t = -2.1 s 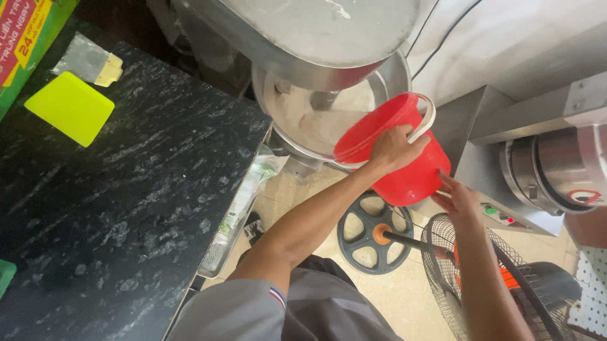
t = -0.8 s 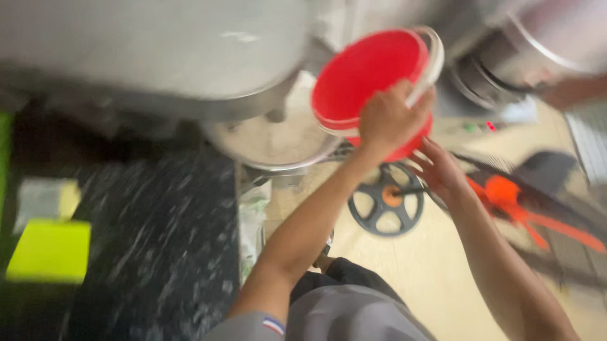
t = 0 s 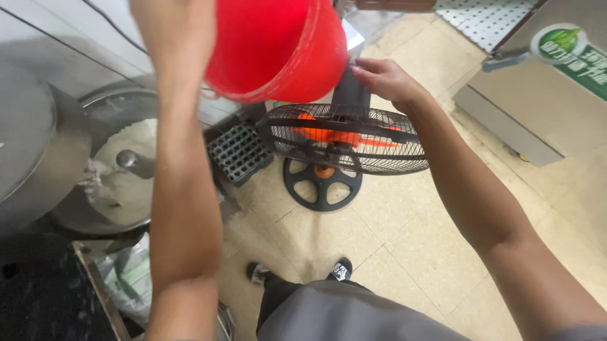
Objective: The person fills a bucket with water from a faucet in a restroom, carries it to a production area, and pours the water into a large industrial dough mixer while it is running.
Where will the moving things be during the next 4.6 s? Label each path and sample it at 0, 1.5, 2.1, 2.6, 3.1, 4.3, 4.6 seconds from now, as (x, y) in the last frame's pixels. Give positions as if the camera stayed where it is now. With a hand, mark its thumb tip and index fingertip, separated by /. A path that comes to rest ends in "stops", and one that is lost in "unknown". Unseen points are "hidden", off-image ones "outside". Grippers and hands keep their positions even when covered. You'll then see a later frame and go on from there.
red plastic bucket with white handle: (270, 45) (231, 54) (256, 48) (289, 30) outside outside outside
black pedestal fan with orange blades: (343, 135) (351, 138) (427, 112) (435, 91) (409, 90) stops
left hand: outside (227, 11)/(226, 45) (246, 1)/(242, 32) outside/(273, 14) outside outside outside
right hand: (354, 72)/(350, 62) (299, 123)/(316, 107) (381, 99)/(402, 85) (385, 66)/(400, 60) (460, 29)/(466, 20) outside outside

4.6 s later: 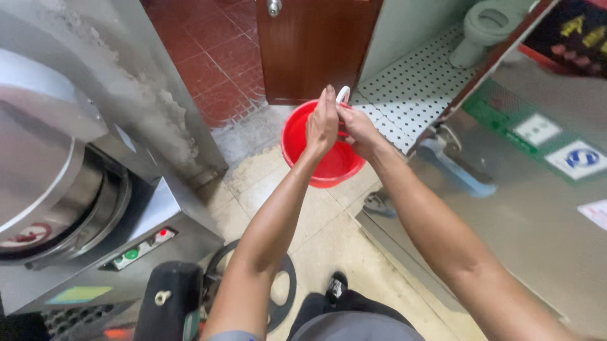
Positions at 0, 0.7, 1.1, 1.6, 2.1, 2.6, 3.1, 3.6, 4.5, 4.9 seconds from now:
red plastic bucket with white handle: (322, 144) (357, 33) (409, 7) outside outside outside (560, 8) (549, 44) (556, 51) (543, 63)
white faucet knob: hidden hidden hidden hidden hidden outside outside outside (601, 63) (601, 63)
left hand: (328, 90)/(331, 96) (354, 1)/(357, 17) outside/(408, 0) outside outside outside (570, 9)/(569, 12) (554, 43)/(553, 49) (562, 52)/(560, 58) (546, 66)/(546, 70)
right hand: (338, 104)/(328, 108) (380, 19)/(377, 21) outside outside outside outside (588, 3)/(581, 11) outside (569, 52)/(554, 59) (552, 63)/(541, 68)

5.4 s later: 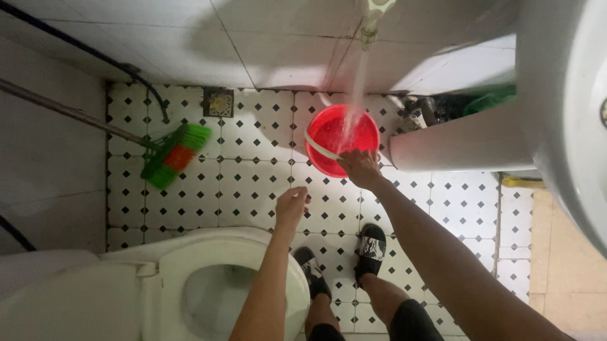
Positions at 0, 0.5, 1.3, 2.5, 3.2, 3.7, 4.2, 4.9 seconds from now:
white faucet knob: (380, 3) (380, 3) outside outside outside outside outside outside
white toilet lid: (81, 305) (81, 305) (140, 296) (221, 288) stops
left hand: (305, 189)/(306, 190) (263, 182)/(265, 178) (121, 326)/(113, 331) (421, 88)/(419, 78) (327, 92)/(333, 106) (312, 115)/(317, 117) (317, 134)/(321, 138) (302, 169)/(310, 170)
right hand: (340, 162)/(340, 157) (342, 128)/(340, 116) (383, 34)/(379, 3) (416, 91)/(419, 63) outside outside (360, 141)/(366, 149) (341, 168)/(339, 170)

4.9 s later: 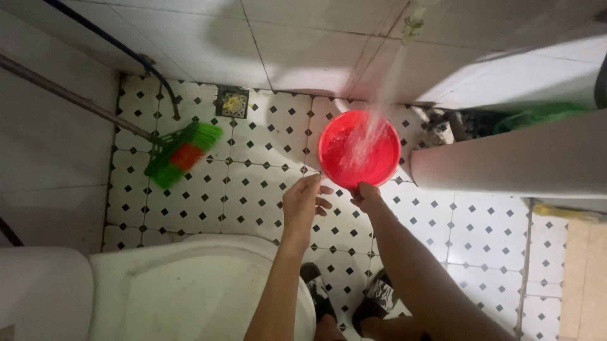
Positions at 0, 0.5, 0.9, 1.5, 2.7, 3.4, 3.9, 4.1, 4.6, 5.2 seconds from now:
red plastic bucket with white handle: (358, 150) (352, 157) (351, 156) (355, 153) (419, 66) (424, 74) stops
left hand: (317, 179)/(326, 181) (329, 180)/(334, 182) (338, 183)/(345, 185) (326, 201)/(336, 201) (409, 124)/(405, 120) (434, 163)/(439, 159) (438, 169)/(433, 170) (430, 169)/(434, 164) (444, 158)/(443, 159) (440, 159)/(442, 154)
right hand: (356, 181)/(354, 183) (372, 175)/(376, 184) (371, 180)/(389, 181) (360, 146)/(365, 148) (450, 3)/outside (442, 16)/(448, 34) (441, 11)/(450, 34) (442, 15)/(446, 36) (438, 16)/(450, 36) (438, 8)/(435, 29)

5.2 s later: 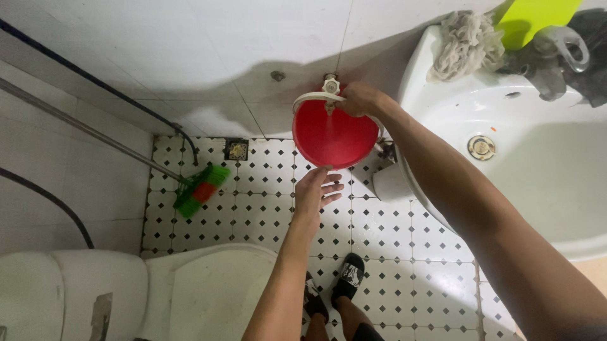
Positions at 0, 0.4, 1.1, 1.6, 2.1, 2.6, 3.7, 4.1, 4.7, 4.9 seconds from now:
red plastic bucket with white handle: (336, 129) (338, 128) (335, 130) (337, 130) (335, 131) (336, 130) (327, 136) (324, 136) (328, 134) (332, 132)
left hand: (326, 169)/(333, 168) (328, 169)/(333, 168) (330, 172)/(334, 173) (330, 168)/(334, 168) (330, 167)/(336, 167) (332, 168)/(335, 169) (344, 134)/(335, 113) (344, 119)/(333, 106) (348, 131)/(337, 117) (349, 129)/(340, 118)
right hand: (334, 102)/(339, 109) (331, 103)/(332, 111) (335, 106)/(342, 114) (336, 106)/(340, 112) (336, 108)/(342, 115) (335, 108)/(337, 114) (332, 115)/(333, 118) (326, 102)/(343, 123) (333, 91)/(323, 87) (329, 98)/(325, 90)

